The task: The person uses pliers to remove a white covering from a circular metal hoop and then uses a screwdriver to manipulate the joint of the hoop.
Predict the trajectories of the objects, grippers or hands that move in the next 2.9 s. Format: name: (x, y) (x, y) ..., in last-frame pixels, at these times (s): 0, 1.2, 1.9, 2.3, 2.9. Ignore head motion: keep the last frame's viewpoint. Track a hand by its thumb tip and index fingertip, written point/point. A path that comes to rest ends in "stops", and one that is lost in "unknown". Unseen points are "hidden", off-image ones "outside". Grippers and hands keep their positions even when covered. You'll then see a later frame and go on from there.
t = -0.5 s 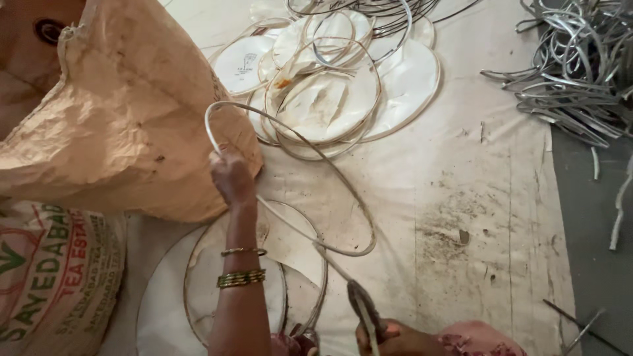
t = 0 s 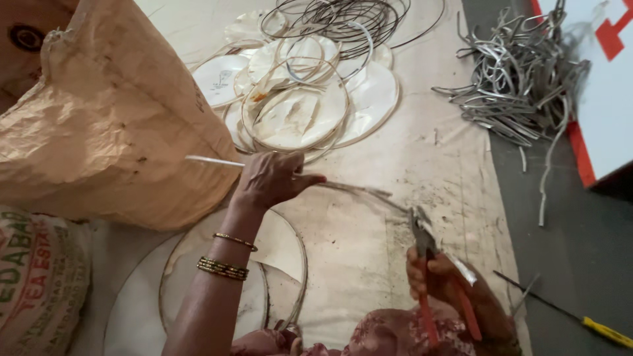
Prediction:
circular metal hoop with white covering: (302, 178) (309, 237) (327, 226) (326, 227) (335, 229)
red-handled pliers: (435, 269) (524, 244) (501, 311) (499, 326) (499, 326)
bent silvery-white covering strip: (450, 259) (512, 205) (547, 252) (539, 255) hidden
left hand: (323, 181)/(294, 174) (314, 194)/(290, 210) (311, 191)/(293, 208) (306, 194)/(290, 208) (297, 201)/(288, 209)
right hand: (431, 261)/(411, 259) (523, 252)/(527, 237) (503, 317)/(506, 303) (548, 289)/(561, 293) (613, 214)/(626, 209)

